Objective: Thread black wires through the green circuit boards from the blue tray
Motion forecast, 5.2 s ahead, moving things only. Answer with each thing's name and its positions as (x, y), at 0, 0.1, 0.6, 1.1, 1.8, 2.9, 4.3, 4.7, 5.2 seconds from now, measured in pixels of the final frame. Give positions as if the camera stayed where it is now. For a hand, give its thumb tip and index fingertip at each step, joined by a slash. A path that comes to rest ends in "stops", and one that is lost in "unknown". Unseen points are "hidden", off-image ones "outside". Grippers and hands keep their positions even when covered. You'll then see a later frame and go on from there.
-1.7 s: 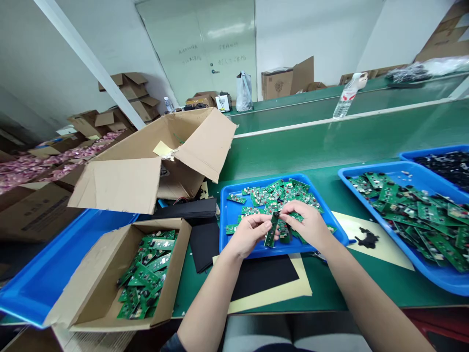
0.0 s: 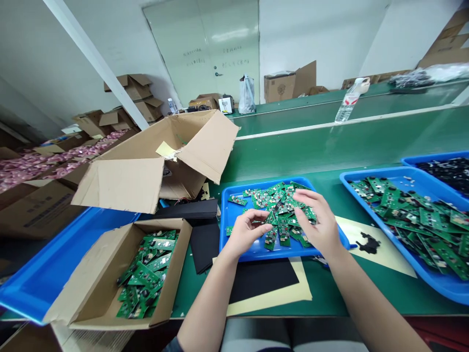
green circuit board: (265, 219) (265, 218) (273, 219) (268, 216) (276, 219) hidden hidden hidden hidden
thin black strip: (282, 204) (280, 207) (294, 214) (274, 220) (279, 225) (279, 219) (284, 204) (291, 194) (272, 208)
left hand: (273, 227)/(268, 217) (273, 226)/(268, 214) (275, 226)/(274, 214) (269, 222)/(267, 209) (277, 230)/(279, 212) (264, 215)/(265, 214) (264, 218)/(267, 214) (261, 217)/(264, 211) (256, 210)/(259, 213)
right hand: (295, 211)/(290, 201) (292, 211)/(287, 212) (284, 221)/(279, 222) (286, 218)/(280, 224) (278, 223)/(284, 234) (271, 229)/(280, 223) (279, 207)/(280, 202) (280, 200)/(289, 200) (269, 211)/(271, 214)

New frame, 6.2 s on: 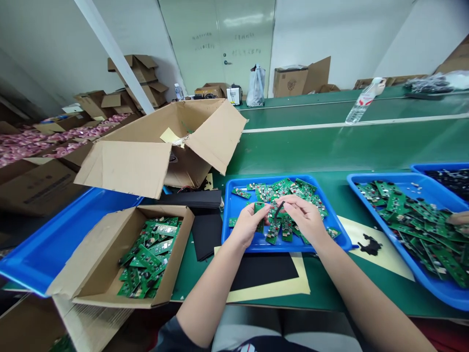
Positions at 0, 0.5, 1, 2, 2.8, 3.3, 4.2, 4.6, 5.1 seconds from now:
green circuit board: (262, 208) (265, 212) (264, 212) (266, 211) (270, 223) (270, 222) (275, 220) (273, 214) (275, 212)
thin black strip: (279, 208) (279, 205) (275, 204) (287, 199) (283, 218) (284, 215) (284, 207) (281, 200) (281, 203)
left hand: (273, 207)/(271, 211) (279, 214)/(270, 219) (275, 211)/(265, 217) (272, 212)/(274, 206) (271, 216)/(279, 213) (274, 212)/(277, 213) (280, 216)/(280, 222) (274, 212)/(281, 214) (279, 216)/(280, 207)
right hand: (284, 204)/(279, 207) (282, 207)/(277, 209) (281, 207)/(273, 199) (290, 203)/(286, 206) (277, 217)/(276, 222) (278, 214)/(279, 220) (282, 208)/(276, 190) (281, 208)/(280, 212) (281, 211)/(280, 215)

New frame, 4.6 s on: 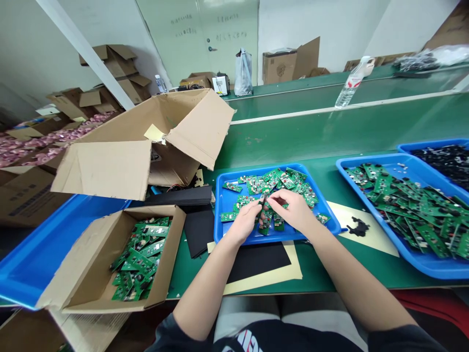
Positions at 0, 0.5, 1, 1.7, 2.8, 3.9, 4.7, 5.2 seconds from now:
thin black strip: (270, 193) (269, 195) (268, 200) (264, 200) (275, 204) (271, 209) (270, 211) (269, 202)
left hand: (263, 205)/(270, 207) (268, 208)/(270, 199) (265, 209)/(266, 192) (262, 205)/(262, 196) (268, 209)/(266, 196) (269, 212)/(265, 199) stops
right hand: (270, 200)/(269, 204) (270, 204)/(269, 207) (273, 194)/(268, 202) (268, 206)/(273, 213) (272, 206)/(280, 214) (270, 212)/(279, 218) (270, 215)/(279, 219) (268, 205)/(275, 211)

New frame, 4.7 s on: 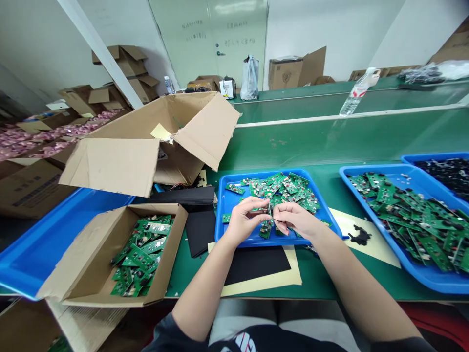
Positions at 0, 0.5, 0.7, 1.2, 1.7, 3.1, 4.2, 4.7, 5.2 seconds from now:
thin black strip: (273, 214) (272, 205) (270, 205) (272, 199) (277, 195) (273, 205) (273, 207) (271, 209) (270, 210)
left hand: (273, 219)/(271, 203) (273, 217)/(270, 200) (271, 216)/(269, 198) (268, 210)/(273, 201) (268, 213)/(270, 199) (273, 218)/(268, 203) (268, 211)/(269, 199) (270, 213)/(271, 203) (272, 216)/(273, 204)
right hand: (272, 218)/(281, 222) (271, 208)/(277, 214) (270, 209)/(275, 215) (272, 204)/(276, 207) (275, 200)/(275, 188) (272, 207)/(274, 209) (271, 207)/(276, 215) (271, 212)/(276, 217) (270, 211)/(278, 217)

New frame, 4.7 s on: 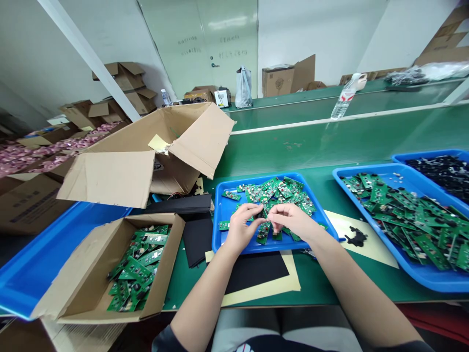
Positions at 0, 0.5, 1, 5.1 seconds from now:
black foam sheet: (254, 271) (254, 271) (254, 271) (263, 278)
left hand: (266, 219)/(267, 209) (268, 222)/(269, 210) (267, 214)/(273, 214) (228, 277)/(217, 259)
right hand: (267, 218)/(271, 223) (266, 217)/(274, 223) (262, 209)/(260, 212) (228, 280)/(226, 274)

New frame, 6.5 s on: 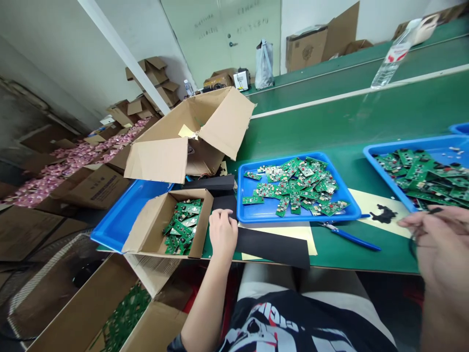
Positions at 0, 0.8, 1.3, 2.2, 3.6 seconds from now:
green circuit board: (253, 199) (246, 194) (281, 147) (282, 151) (297, 128)
thin black strip: hidden (327, 160) (313, 140) (298, 137) (315, 117)
left hand: (232, 218)/(236, 211) (253, 195)/(252, 193) (288, 140)/(292, 138) (288, 137)/(306, 128) (291, 147)/(306, 116)

